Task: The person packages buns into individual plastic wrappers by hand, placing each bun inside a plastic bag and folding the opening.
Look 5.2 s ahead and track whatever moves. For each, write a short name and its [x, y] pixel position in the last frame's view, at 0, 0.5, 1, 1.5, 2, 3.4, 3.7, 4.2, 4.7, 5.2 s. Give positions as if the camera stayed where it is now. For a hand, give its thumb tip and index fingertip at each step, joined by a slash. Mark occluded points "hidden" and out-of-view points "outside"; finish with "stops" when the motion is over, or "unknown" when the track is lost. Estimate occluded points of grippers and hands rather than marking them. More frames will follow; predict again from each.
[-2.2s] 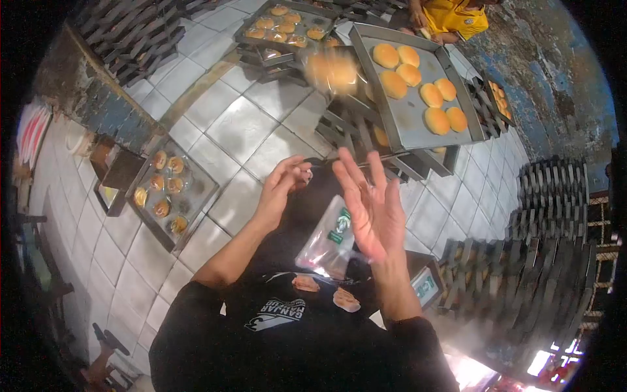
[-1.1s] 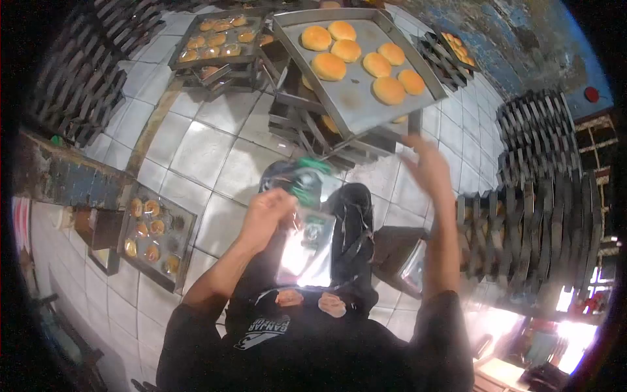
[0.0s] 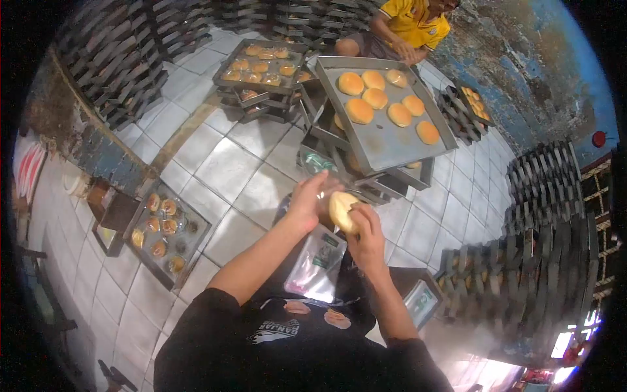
golden round bun: [343, 211] [320, 194] [324, 172] [298, 173] [324, 215] [384, 140] [372, 141] stops
golden round bun: [360, 111] [360, 111] [360, 111] [360, 111] [360, 111] [360, 111] [360, 111] [360, 111] [354, 102] [344, 199]
clear wrapper with green label: [317, 169] [311, 180] [326, 172] [299, 171] [324, 213] [385, 138] [371, 140] stops
clear wrapper with green label: hidden hidden hidden hidden hidden [321, 259] [330, 252] [300, 178] [276, 165] [324, 163]
left hand: [324, 172]/[330, 177] [307, 191]/[323, 193] [320, 174]/[329, 169] [278, 162]/[306, 160] [302, 188]/[327, 195] [336, 206]/[337, 186] [317, 254]/[328, 246] [291, 193]/[295, 202] [268, 172]/[277, 175] [322, 166]/[333, 173]
right hand: [348, 229]/[352, 213] [320, 225]/[323, 199] [330, 205]/[327, 184] [312, 246]/[314, 241] [329, 230]/[337, 220] [386, 192]/[396, 180] [349, 260]/[350, 244] [393, 107]/[392, 112] [353, 101]/[366, 95] [343, 216]/[346, 201]

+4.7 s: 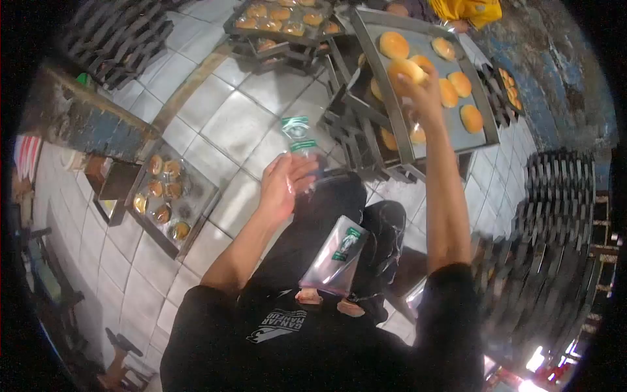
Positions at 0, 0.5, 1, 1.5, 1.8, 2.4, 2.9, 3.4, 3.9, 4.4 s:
golden round bun: [405, 74] [383, 201] [341, 184] [349, 169] [349, 166] [319, 160] [348, 204] [346, 212] [364, 180] [400, 77]
clear wrapper with green label: [299, 145] [364, 154] [348, 166] [352, 169] [350, 164] [322, 161] [348, 207] [348, 206] [364, 182] [399, 76]
left hand: [288, 153]/[299, 156] [363, 161]/[374, 169] [335, 175]/[359, 172] [354, 176]/[363, 172] [321, 153]/[354, 156] [297, 155]/[331, 152] [334, 185]/[360, 193] [348, 179]/[352, 185] [336, 190]/[344, 189] [335, 250]/[343, 237]
right hand: [405, 74]/[419, 67] [379, 224]/[388, 212] [353, 225]/[352, 199] [356, 207]/[357, 186] [332, 267]/[340, 261] [349, 260]/[356, 257] [367, 241]/[376, 230] [393, 197]/[390, 205] [390, 217]/[381, 219] [365, 249]/[379, 224]

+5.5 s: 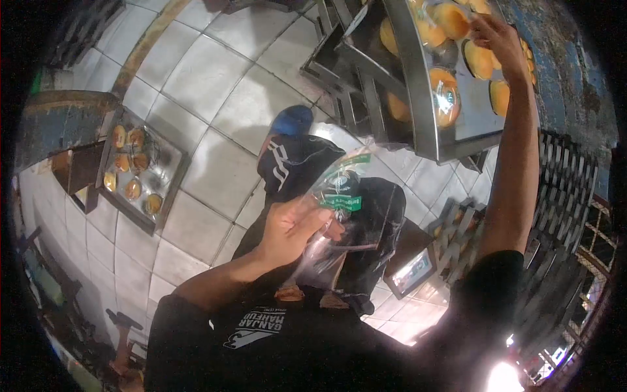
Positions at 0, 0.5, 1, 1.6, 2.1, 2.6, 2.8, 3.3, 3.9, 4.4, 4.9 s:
golden round bun: [452, 21] [451, 17] [363, 239] [356, 202] [374, 189] [365, 188] [367, 179] [336, 150] [340, 196] [355, 178] [389, 161]
clear wrapper with green label: [343, 191] [338, 176] [343, 140] [351, 184] [376, 186] [368, 189] [369, 179] [337, 148] [341, 194] [354, 167] [389, 162]
left hand: [326, 213]/[333, 214] [325, 211]/[332, 211] [351, 165]/[356, 163] [339, 234]/[360, 208] [372, 255]/[392, 222] [351, 196]/[392, 188] [336, 190]/[390, 189] [305, 159]/[353, 161] [336, 214]/[352, 203] [322, 219]/[319, 218] [364, 214]/[367, 220]
right hand: [477, 16]/[470, 14] [454, 21]/[467, 13] [382, 270]/[396, 272] [354, 273]/[372, 267] [376, 268]/[398, 257] [365, 276]/[373, 267] [372, 286]/[377, 284] [328, 314]/[336, 314] [376, 251]/[381, 241] [427, 237]/[408, 255] [415, 258]/[433, 226]

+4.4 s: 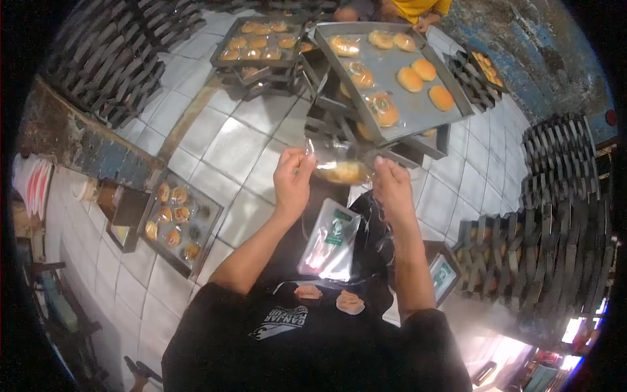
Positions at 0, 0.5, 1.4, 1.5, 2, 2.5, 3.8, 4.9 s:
golden round bun: [343, 171] [363, 159] [412, 101] stops
golden round bun: [441, 97] [441, 97] [441, 97] [441, 97] [441, 97] [441, 97] [439, 97] [338, 161]
clear wrapper with green label: [340, 164] [363, 159] [412, 99] stops
clear wrapper with green label: hidden [333, 239] [333, 239] [333, 239] [333, 239] [328, 241] [341, 163] [330, 142]
left hand: [313, 162]/[314, 170] [337, 160]/[341, 166] [335, 188]/[334, 174] [416, 255]/[419, 243] [331, 236]/[339, 219] [320, 233]/[330, 222] [340, 170]/[347, 175] [335, 162]/[341, 156]
right hand: [377, 162]/[374, 182] [376, 176]/[386, 162] [371, 182]/[371, 182] [367, 184]/[371, 184] [395, 237]/[397, 230] [353, 240]/[354, 209] [438, 86]/[447, 89] [344, 194]/[342, 168]

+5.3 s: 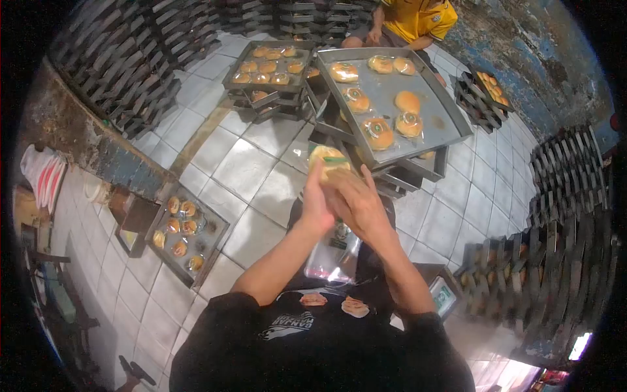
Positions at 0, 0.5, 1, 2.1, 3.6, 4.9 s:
golden round bun: [329, 163] [320, 176] [329, 202] [439, 131] hidden hidden
golden round bun: [408, 102] [408, 102] [408, 102] [408, 102] [391, 98] [324, 167]
clear wrapper with green label: [330, 162] [321, 174] [329, 201] [439, 129] hidden hidden
clear wrapper with green label: hidden hidden hidden [342, 240] [296, 154] [323, 165]
left hand: [317, 160]/[335, 157] [296, 163]/[322, 160] [307, 175]/[326, 176] [340, 195]/[342, 180] [290, 162]/[297, 164] [304, 160]/[330, 157]
right hand: [339, 201]/[334, 185] [322, 219]/[326, 220] [344, 211]/[349, 201] [433, 172]/[437, 171] [389, 94]/[397, 88] [332, 206]/[327, 193]

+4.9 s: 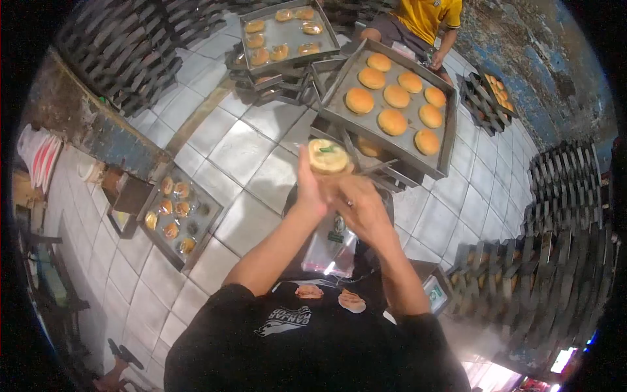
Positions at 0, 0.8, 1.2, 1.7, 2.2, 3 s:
golden round bun: [328, 157] [328, 189] [331, 197] [327, 197] [326, 189] [318, 254]
clear wrapper with green label: [328, 155] [328, 190] [331, 188] [328, 189] [326, 190] [319, 256]
left hand: [308, 148]/[335, 147] [298, 164]/[324, 166] [316, 160]/[325, 167] [302, 158]/[313, 165] [300, 190]/[303, 196] [276, 180]/[292, 163]
right hand: [334, 199]/[330, 184] [338, 205]/[346, 196] [351, 177]/[352, 177] [358, 166]/[354, 178] [351, 199]/[351, 212] [327, 238]/[320, 225]

